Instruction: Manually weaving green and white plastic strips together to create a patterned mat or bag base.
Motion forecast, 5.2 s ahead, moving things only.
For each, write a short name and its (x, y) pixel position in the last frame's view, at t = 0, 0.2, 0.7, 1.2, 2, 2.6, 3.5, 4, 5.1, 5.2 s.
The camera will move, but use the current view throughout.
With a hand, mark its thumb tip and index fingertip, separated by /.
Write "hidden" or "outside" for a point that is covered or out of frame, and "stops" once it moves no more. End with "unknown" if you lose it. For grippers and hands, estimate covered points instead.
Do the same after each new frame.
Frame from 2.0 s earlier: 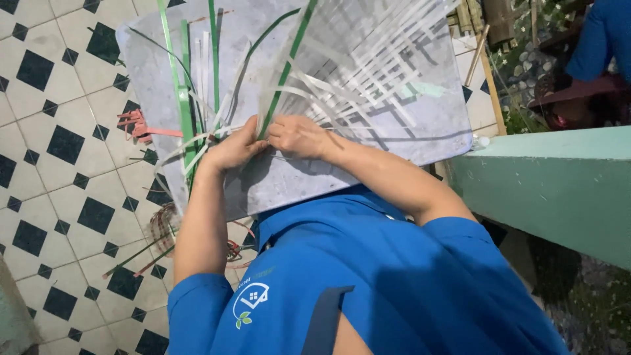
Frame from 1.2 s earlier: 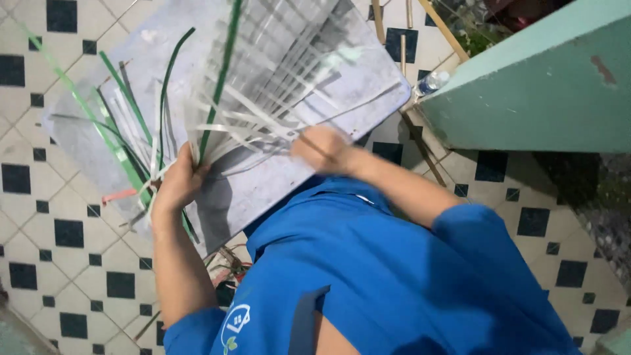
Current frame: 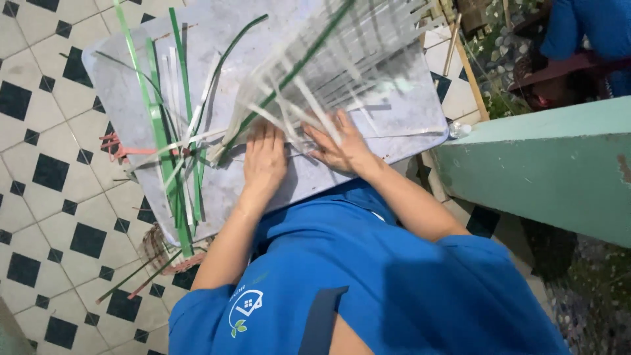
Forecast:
woven white plastic strip piece with green stripe: (320, 74) (325, 74) (320, 76) (316, 75) (318, 73) (316, 70) (314, 69) (310, 64) (322, 67) (316, 65)
left hand: (283, 149)/(280, 127) (292, 157)/(281, 131) (297, 157)/(281, 126) (286, 127)/(290, 125) (291, 131)/(285, 122) (295, 133)/(295, 120) (301, 127)/(294, 115) (301, 128)/(291, 121) (308, 122)/(301, 113) (306, 127)/(304, 111)
right hand: (310, 155)/(305, 130) (311, 157)/(304, 130) (298, 154)/(292, 123) (301, 147)/(291, 129) (382, 98)/(390, 82) (382, 91)/(380, 81) (357, 102)/(359, 90) (354, 103)/(357, 91) (371, 104)/(377, 71) (371, 106)/(382, 71)

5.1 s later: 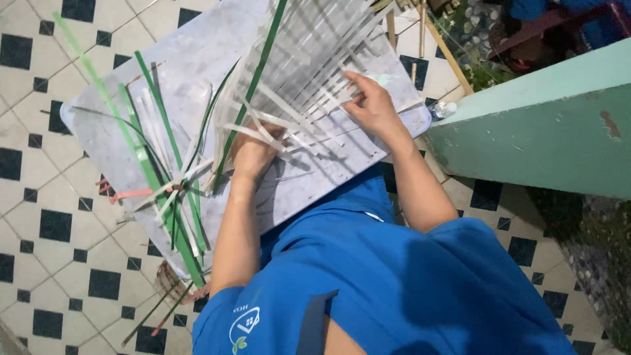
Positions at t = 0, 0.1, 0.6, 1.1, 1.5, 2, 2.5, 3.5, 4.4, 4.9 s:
left hand: (288, 135)/(280, 127) (287, 140)/(283, 124) (265, 131)/(263, 115) (276, 140)/(276, 128) (278, 141)/(281, 127) (288, 140)/(286, 126) (289, 135)/(288, 126) (295, 130)/(296, 118) (294, 138)/(297, 124) (301, 136)/(316, 107)
right hand: (347, 106)/(346, 73) (347, 108)/(351, 72) (342, 101)/(340, 87) (345, 104)/(341, 94) (345, 104)/(341, 96) (344, 103)/(340, 94) (339, 108)/(338, 104) (340, 102)/(338, 100) (334, 91)/(331, 82) (336, 93)/(330, 86)

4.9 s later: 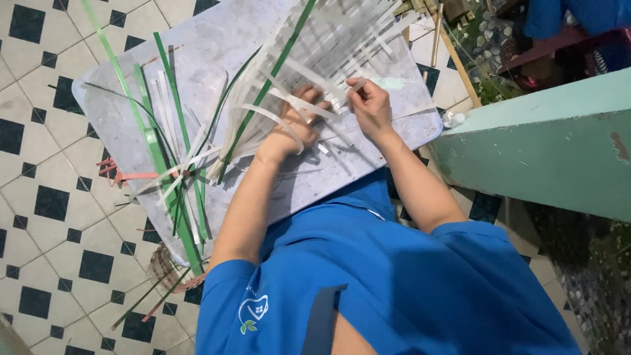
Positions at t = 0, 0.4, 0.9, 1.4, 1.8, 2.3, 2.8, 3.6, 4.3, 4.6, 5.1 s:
left hand: (313, 132)/(331, 103) (310, 132)/(334, 101) (320, 133)/(336, 105) (322, 131)/(336, 105) (340, 121)/(348, 91) (340, 121)/(352, 92) (339, 121)/(351, 98) (341, 121)/(353, 96) (341, 120)/(351, 101) stops
right hand: (352, 91)/(347, 84) (350, 90)/(348, 86) (352, 86)/(352, 70) (362, 85)/(359, 80) (364, 84)/(359, 83) (376, 90)/(378, 74) (362, 99)/(367, 96) (369, 92)/(365, 82) (368, 88)/(361, 79) (372, 79)/(364, 61) (363, 90)/(360, 87)

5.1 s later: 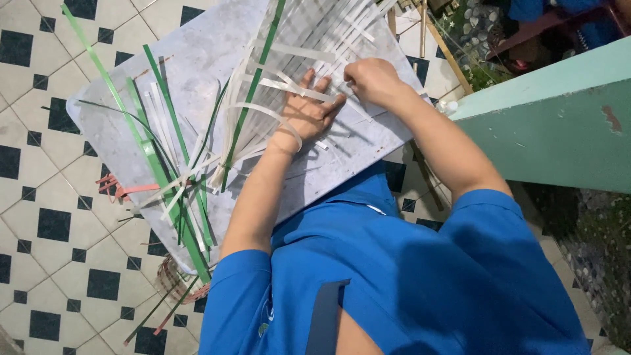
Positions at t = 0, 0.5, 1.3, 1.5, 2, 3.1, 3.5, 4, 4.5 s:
left hand: (334, 116)/(345, 97) (336, 114)/(344, 97) (337, 114)/(342, 98) (335, 115)/(345, 96) (335, 114)/(342, 98) (334, 111)/(329, 82) stops
right hand: (352, 84)/(349, 82) (345, 80)/(341, 80) (339, 77)/(335, 70) (337, 77)/(333, 73) (342, 93)/(337, 66) (347, 96)/(339, 82) (358, 96)/(343, 87) (356, 78)/(346, 74) (372, 76)/(368, 69)

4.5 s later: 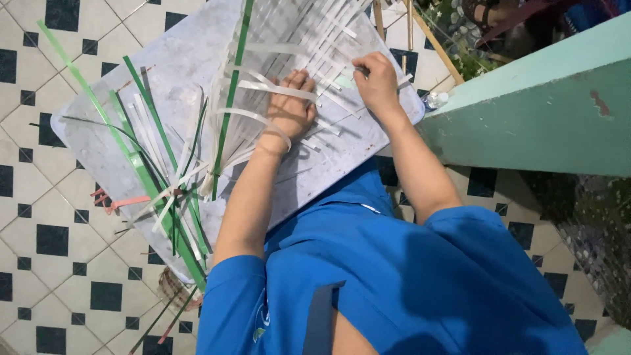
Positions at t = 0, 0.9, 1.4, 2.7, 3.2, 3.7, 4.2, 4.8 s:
woven white plastic strip piece with green stripe: (278, 57) (273, 61) (272, 76) (283, 72) (269, 64) (265, 59) (267, 55) (266, 61)
left hand: (312, 106)/(315, 83) (313, 105)/(316, 80) (278, 125)/(281, 109) (284, 144)/(277, 141) (293, 120)/(276, 97) (297, 121)/(273, 88) (309, 112)/(278, 91) (308, 111)/(275, 75)
right hand: (357, 70)/(353, 63) (350, 80)/(347, 74) (343, 86)/(344, 69) (363, 95)/(359, 87) (339, 81)/(333, 68) (346, 79)/(319, 69) (342, 66)/(314, 61) (337, 70)/(320, 61)

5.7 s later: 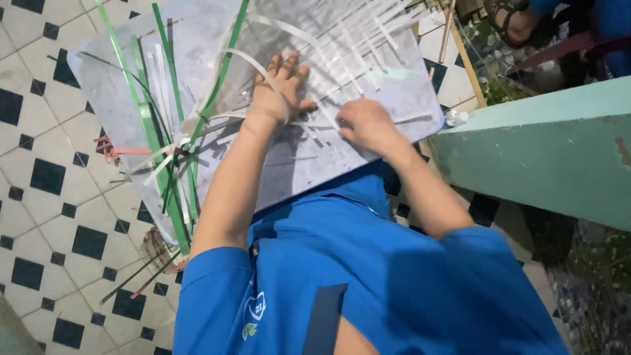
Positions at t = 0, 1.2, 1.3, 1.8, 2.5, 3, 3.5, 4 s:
woven white plastic strip piece with green stripe: (296, 51) (293, 59) (290, 58) (301, 69) (300, 72) (306, 74) (297, 73) (308, 71)
left hand: (316, 104)/(305, 66) (230, 118)/(213, 97) (226, 129)/(214, 110) (231, 141)/(226, 128) (244, 162)/(239, 134) (260, 166)/(245, 140) (264, 167)/(249, 139) (265, 163)/(251, 135)
right hand: (339, 132)/(339, 121) (341, 127)/(340, 120) (341, 126)/(339, 119) (272, 175)/(258, 163) (259, 150)/(260, 145) (267, 150)/(272, 155) (269, 143)/(272, 148) (274, 142)/(275, 146)

